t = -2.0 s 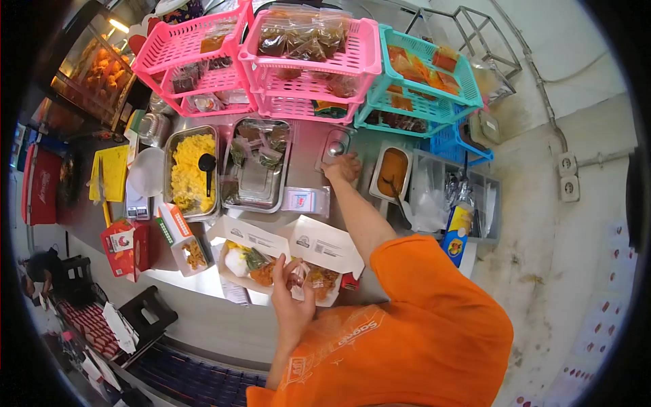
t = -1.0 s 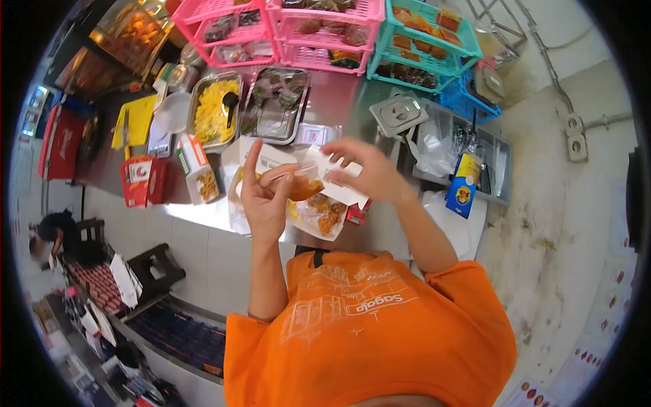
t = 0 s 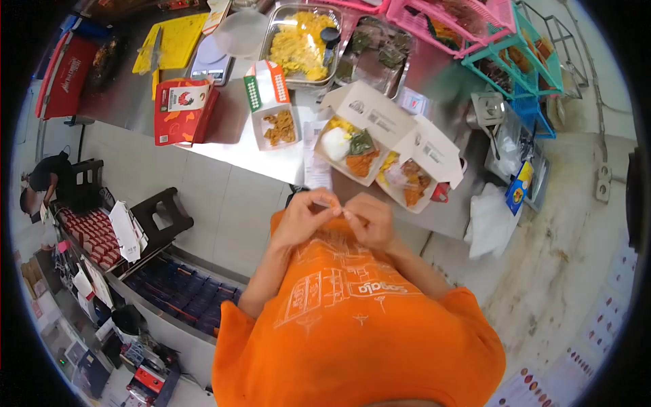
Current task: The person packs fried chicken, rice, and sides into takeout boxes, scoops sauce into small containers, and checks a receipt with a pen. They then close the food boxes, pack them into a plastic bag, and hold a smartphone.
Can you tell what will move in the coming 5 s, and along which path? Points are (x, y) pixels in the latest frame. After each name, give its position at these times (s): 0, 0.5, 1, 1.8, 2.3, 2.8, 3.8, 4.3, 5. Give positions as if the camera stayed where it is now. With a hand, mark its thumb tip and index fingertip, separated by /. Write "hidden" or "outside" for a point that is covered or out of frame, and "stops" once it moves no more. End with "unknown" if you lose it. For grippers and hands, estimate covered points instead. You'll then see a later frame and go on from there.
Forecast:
small clear bag of orange sauce: (339, 215) (342, 135) stops
white paper receipt: (316, 161) (317, 158) (294, 169) (306, 190) (305, 179) (308, 172) (306, 168) (307, 168) (299, 159)
black pen: hidden hidden hidden hidden (333, 186) (328, 194) (313, 180) (317, 186) (306, 147)
left hand: (338, 214)/(338, 212) (302, 172)/(290, 166) (281, 173)/(278, 173) (286, 156)/(285, 147) (298, 175)/(299, 147) (300, 181)/(299, 161) (302, 183)/(300, 147) (302, 186)/(301, 146) (296, 175)/(292, 148)
right hand: (347, 216)/(345, 213) (335, 166)/(336, 154) (318, 109)/(319, 110) (310, 185)/(312, 189) (331, 175)/(323, 186) (319, 185)/(319, 182) (303, 174)/(307, 174) (306, 181)/(310, 180) (306, 154)/(312, 155)

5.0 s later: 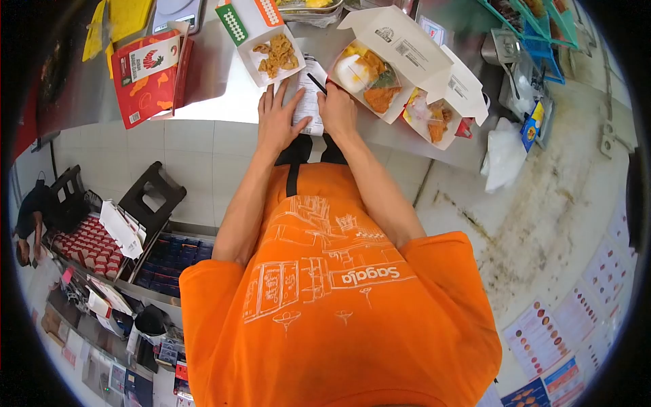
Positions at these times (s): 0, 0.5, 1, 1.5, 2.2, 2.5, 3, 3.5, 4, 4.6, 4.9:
takeout box of chicken and egg: (444, 108) (444, 108) (444, 108) (444, 108) (444, 108) (444, 108) (444, 108) (444, 108) (444, 108) (497, 156) (509, 152)
black pen: (318, 85) (332, 110) (338, 107) (329, 109) (338, 110) (334, 116) (335, 116) (317, 84) (307, 93) stops
left hand: (310, 120)/(303, 88) (314, 113)/(299, 84) (315, 113)/(299, 83) (315, 114)/(300, 85) (317, 115)/(299, 85) (316, 116)/(298, 85) (315, 119)/(299, 84) (318, 121)/(299, 85) (320, 126)/(299, 85) (424, 147)/(411, 123) (443, 110)/(428, 98)
right hand: (320, 94)/(327, 94) (316, 104)/(320, 101) (322, 100)/(328, 101) (315, 105)/(319, 104) (325, 103)/(330, 104) (319, 111)/(324, 111) (321, 112)/(325, 112) (304, 98)/(325, 102) (457, 141)/(465, 144) (456, 151)/(453, 147) (469, 143)/(468, 133)

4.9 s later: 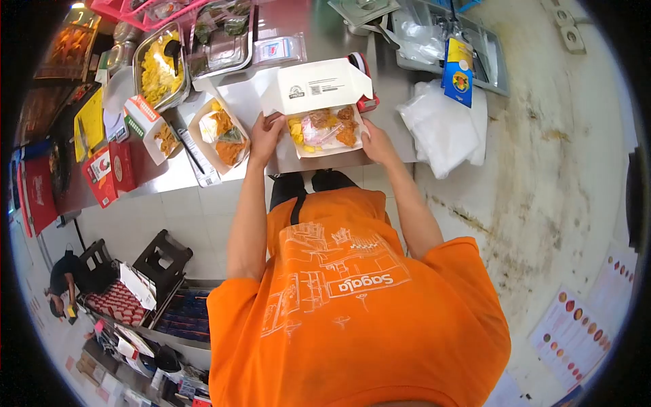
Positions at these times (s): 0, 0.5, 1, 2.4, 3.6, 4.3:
takeout box of chicken and egg: (323, 120) (335, 145) (341, 150) (341, 148) (323, 124) (324, 115)
takeout box of rice and chicken: (221, 132) (221, 132) (221, 132) (221, 132) (221, 132) (225, 116)
left hand: (285, 118)/(277, 113) (288, 146)/(287, 139) (305, 165)/(305, 154) (336, 166)/(339, 130) (330, 132)/(317, 107) (189, 175)/(185, 171)
right hand: (362, 132)/(361, 122) (379, 132)/(378, 125) (371, 150)/(371, 142) (361, 117)/(364, 101) (333, 148)/(339, 155) (254, 141)/(255, 139)

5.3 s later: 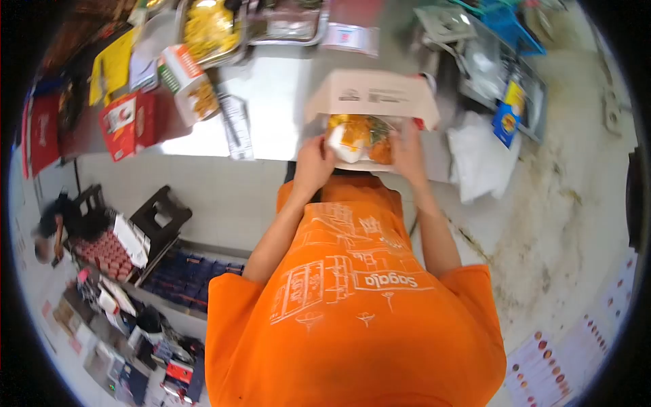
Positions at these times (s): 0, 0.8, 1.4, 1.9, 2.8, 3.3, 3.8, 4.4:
takeout box of rice and chicken: (364, 128) (386, 142) (380, 145) (380, 141) (400, 138) (393, 138) (379, 140) (360, 105)
left hand: (329, 148)/(324, 139) (339, 163)/(345, 146) (359, 160)/(338, 126) (366, 155)/(378, 130) (406, 157)/(408, 120) (408, 159)/(407, 121) (360, 137)/(337, 123) (181, 94)/(160, 105)
right hand: (395, 133)/(410, 115) (414, 142)/(411, 132) (404, 143)/(412, 118) (403, 155)/(383, 139) (430, 134)/(425, 136) (404, 157)/(401, 159) (425, 140)/(408, 137) (372, 143)/(372, 149)

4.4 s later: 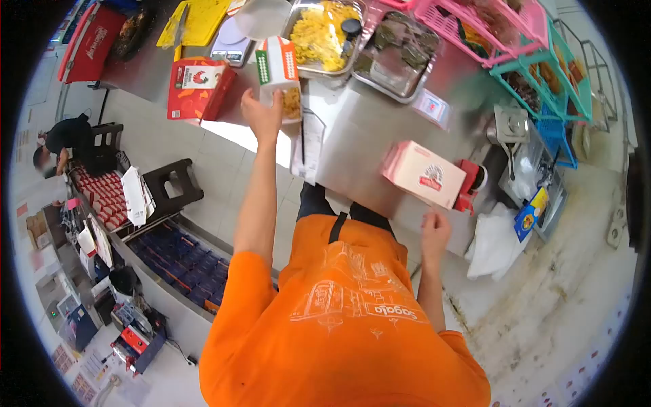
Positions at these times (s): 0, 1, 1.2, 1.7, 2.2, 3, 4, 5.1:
small white, orange and green snack box: (280, 81) (303, 93) (281, 96) (251, 112) (260, 122) (376, 187) (432, 324) (449, 206)
left hand: (277, 92)/(249, 90) (281, 91)/(280, 77) (266, 95)/(264, 85) (238, 115)/(229, 106) (239, 104)/(262, 103) (360, 181)/(363, 173) (399, 345)/(454, 315) (422, 173)/(442, 182)
right hand: (429, 212)/(425, 216) (321, 74)/(306, 72) (297, 71)/(285, 73) (253, 91)/(257, 96) (257, 103)/(265, 117) (367, 208)/(403, 158) (477, 204)/(471, 205) (442, 218)/(468, 200)

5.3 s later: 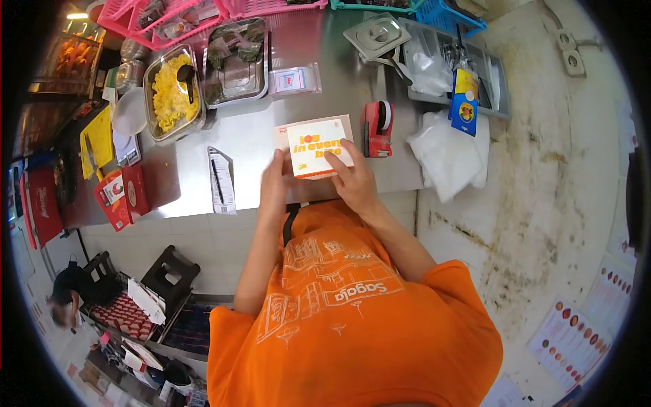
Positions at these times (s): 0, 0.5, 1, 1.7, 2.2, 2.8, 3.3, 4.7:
small white, orange and green snack box: (319, 149) (317, 150) (307, 145) (307, 145) (307, 145) (307, 145) (307, 145) (324, 212)
white paper receipt: (222, 181) (222, 181) (222, 181) (214, 168) (229, 155) (243, 169) (308, 191) (334, 225)
left hand: (278, 149)/(292, 148) (312, 146)/(276, 134) (229, 162)/(204, 159) (204, 173)/(197, 172) (211, 167)/(202, 153) (247, 171)/(247, 147) (299, 229)/(303, 222) (315, 207)/(320, 190)
right hand: (329, 177)/(325, 152) (329, 147)/(353, 138) (385, 141)/(384, 147) (352, 191)/(354, 187) (223, 132)/(241, 99) (260, 117)/(251, 103) (313, 145)/(313, 138) (327, 207)/(314, 181)

